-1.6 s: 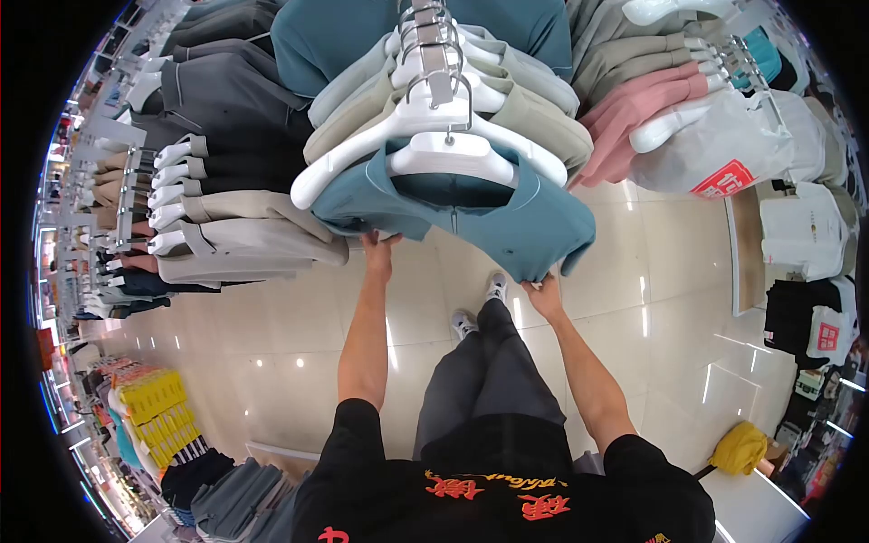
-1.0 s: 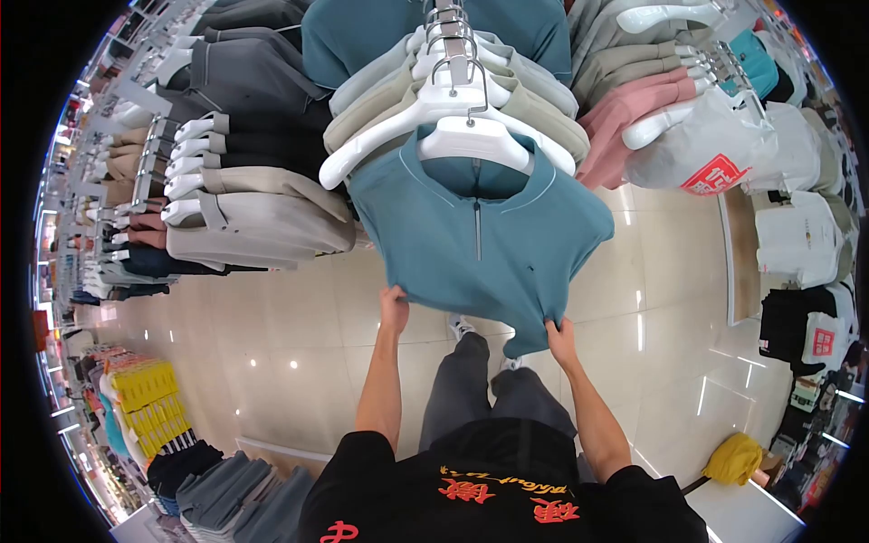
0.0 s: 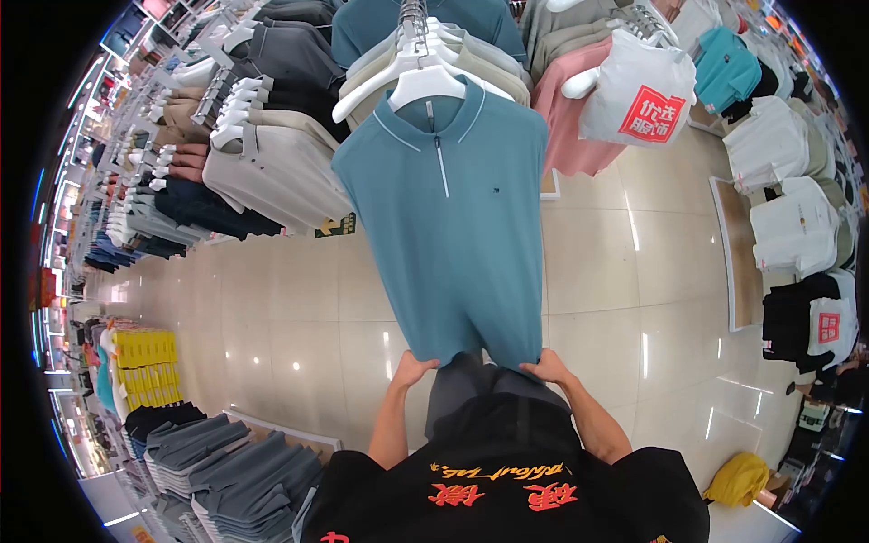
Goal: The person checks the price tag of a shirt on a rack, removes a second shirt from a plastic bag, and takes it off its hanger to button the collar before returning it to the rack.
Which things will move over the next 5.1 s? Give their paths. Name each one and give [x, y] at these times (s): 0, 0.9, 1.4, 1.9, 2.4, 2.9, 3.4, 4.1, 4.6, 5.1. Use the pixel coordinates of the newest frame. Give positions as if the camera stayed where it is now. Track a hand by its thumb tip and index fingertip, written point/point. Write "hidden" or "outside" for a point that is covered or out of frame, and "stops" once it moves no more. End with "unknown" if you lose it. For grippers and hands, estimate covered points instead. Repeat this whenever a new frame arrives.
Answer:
teal polo shirt: [455, 224] [457, 244] [472, 200] [471, 177] [445, 174] [458, 158] [455, 150] [450, 144] [448, 170] [452, 187]
left hand: [437, 360]/[432, 352] [362, 347]/[366, 349] [472, 273]/[460, 269] [480, 258]/[487, 253] [437, 251]/[426, 244] [459, 196]/[448, 196] [448, 198]/[445, 199] [421, 179]/[433, 174] [457, 278]/[443, 215] [449, 276]/[458, 278]
right hand: [520, 367]/[529, 359] [576, 322]/[574, 318] [507, 406]/[499, 400] [502, 270]/[520, 243] [467, 217]/[475, 202] [465, 225]/[467, 208] [472, 205]/[475, 189] [428, 266]/[431, 246] [477, 256]/[463, 250] [482, 267]/[474, 260]

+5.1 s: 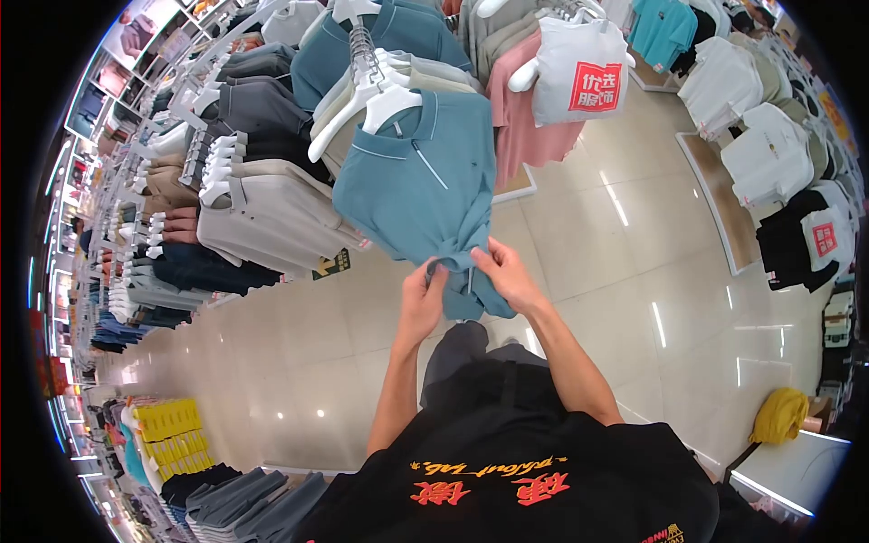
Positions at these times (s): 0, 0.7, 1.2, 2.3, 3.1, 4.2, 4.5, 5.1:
teal polo shirt: [428, 190] [419, 156] [389, 136] [381, 134] [399, 161] [432, 125] [533, 88] outside
left hand: [443, 268]/[451, 269] [430, 237]/[407, 195] [381, 190]/[389, 181] [409, 203]/[409, 188] [350, 152]/[339, 139] [355, 125]/[348, 107] [318, 64]/[320, 57] [338, 21]/[339, 4]
right hand: [469, 252]/[461, 249] [449, 231]/[462, 225] [417, 204]/[419, 174] [420, 159]/[416, 153] [442, 119]/[440, 90] [519, 113]/[522, 95] [637, 49]/[646, 31] outside

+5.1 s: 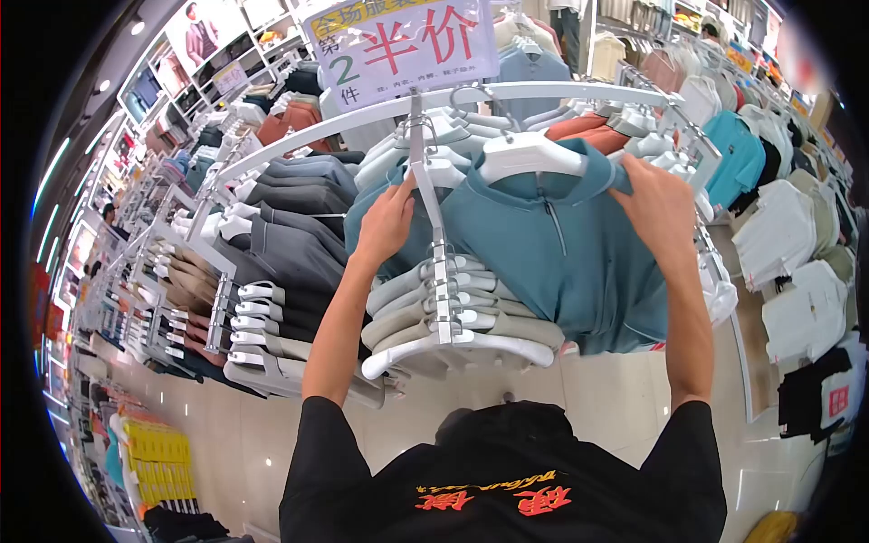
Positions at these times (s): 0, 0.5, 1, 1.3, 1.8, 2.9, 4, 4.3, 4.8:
teal polo shirt: [563, 244] [500, 236] [491, 240] [492, 241] [494, 241] [445, 247] [459, 237] stops
left hand: [411, 204]/[414, 172] [419, 242]/[407, 217] [423, 262]/[424, 260] [468, 247]/[468, 255] [499, 294]/[505, 300] [357, 220]/[354, 206] [411, 332]/[406, 305] [387, 366]/[371, 344] [535, 369]/[533, 354]
right hand: [614, 185]/[629, 170] [526, 182]/[534, 163] [523, 194]/[531, 178] [531, 215]/[535, 191] [532, 206]/[534, 186] [503, 225]/[516, 199] [497, 314]/[511, 283] [556, 365]/[567, 342] [681, 371]/[685, 361]

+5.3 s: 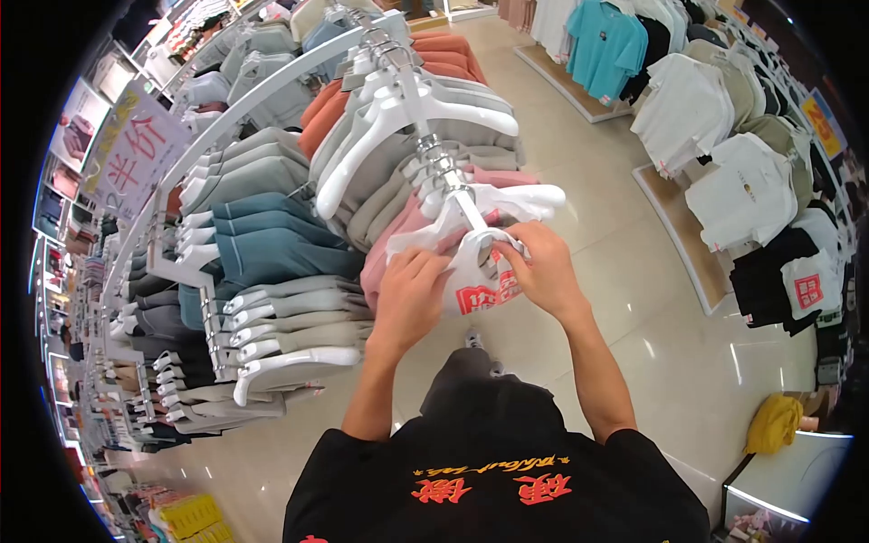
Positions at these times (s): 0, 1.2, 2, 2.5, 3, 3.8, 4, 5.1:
beige polo shirt: hidden [515, 299] outside [418, 512] [412, 502] [417, 504] [371, 513] [276, 471]
white plastic bag with red logo: [475, 265] [498, 270] [475, 275] [464, 264] [472, 267] stops
left hand: [449, 276]/[449, 262] [492, 293]/[501, 259] outside outside [368, 525]/[326, 521] [384, 517]/[367, 506] [332, 518]/[320, 506] [249, 479]/[244, 476]
right hand: [504, 248]/[505, 233] [567, 281]/[562, 276] [538, 285]/[532, 273] [506, 234]/[505, 229] [463, 457]/[446, 442] [402, 501]/[385, 470] [407, 516]/[378, 491] [297, 443]/[290, 432]

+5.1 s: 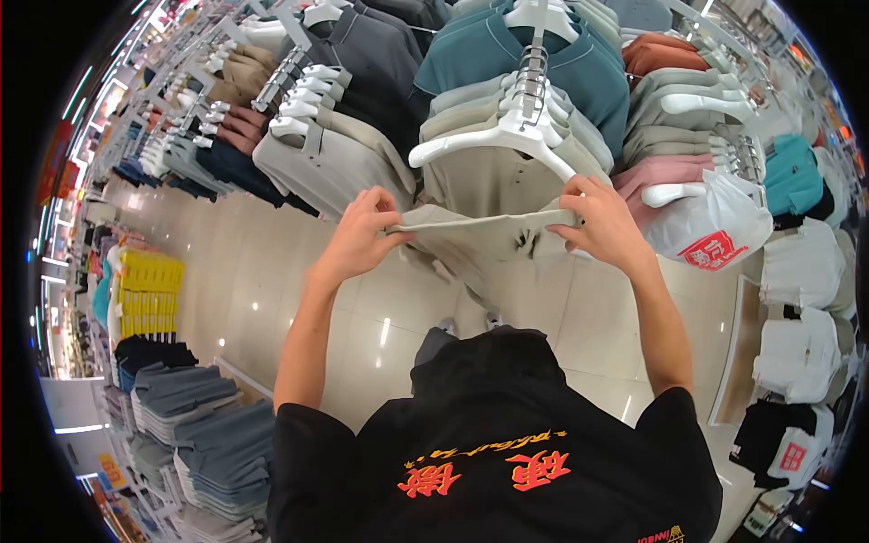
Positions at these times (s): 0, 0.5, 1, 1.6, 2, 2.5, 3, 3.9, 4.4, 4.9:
beige polo shirt: [482, 244] [444, 291] [457, 275] [466, 250] [421, 236] [423, 224] [441, 202] [461, 198] [512, 196] [515, 179]
white plastic hanger: [509, 136] [509, 136] [509, 136] [509, 136] [520, 140] [500, 145] [439, 145] [502, 193] [523, 148] [520, 149]
left hand: [405, 233]/[397, 225] [437, 257]/[447, 247] [403, 228]/[420, 210] [405, 228]/[415, 226] [420, 214]/[424, 218] [407, 201]/[409, 204] [419, 175]/[424, 168] [382, 155]/[386, 134] [464, 172]/[470, 147] [469, 154]/[469, 132]
right hand: [558, 230]/[567, 213] [446, 273]/[462, 251] [533, 263]/[547, 263] [564, 263]/[573, 262] [533, 161]/[548, 137] [528, 152]/[537, 137] [473, 151]/[473, 128] [539, 207]/[541, 184] [541, 153]/[541, 134] [562, 175]/[571, 152]

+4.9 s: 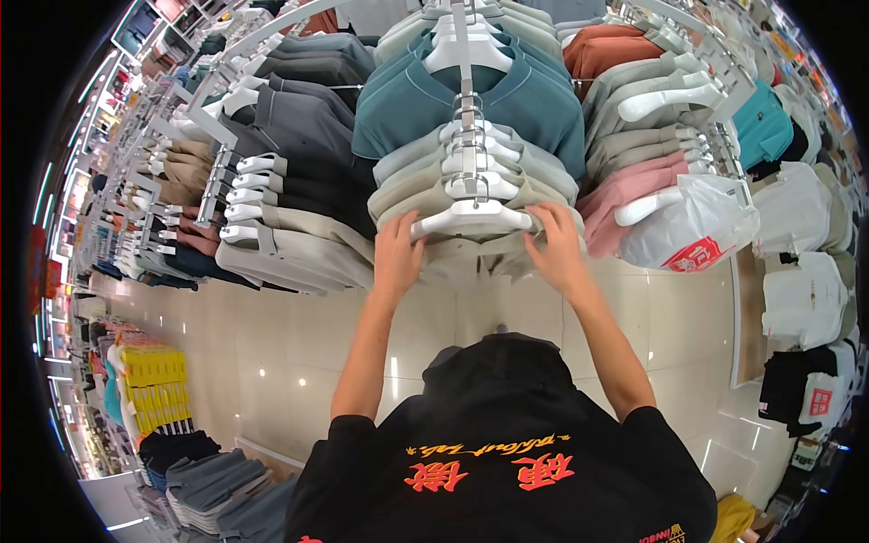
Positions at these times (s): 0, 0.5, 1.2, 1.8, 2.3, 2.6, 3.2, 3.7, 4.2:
left hand: [422, 234]/[415, 211] [478, 259]/[472, 251] [485, 295]/[486, 286] [482, 313]/[481, 306] [479, 295]/[464, 286] [486, 300]/[484, 290] [488, 294]/[486, 289] [493, 290]/[493, 284] [495, 292]/[495, 285]
right hand: [524, 235]/[529, 209] [516, 279]/[522, 264] [519, 320]/[522, 304] [494, 299]/[496, 294] [496, 308]/[495, 298] [502, 301]/[501, 291] [503, 295]/[502, 283] [504, 292]/[506, 281] [507, 293]/[509, 280]

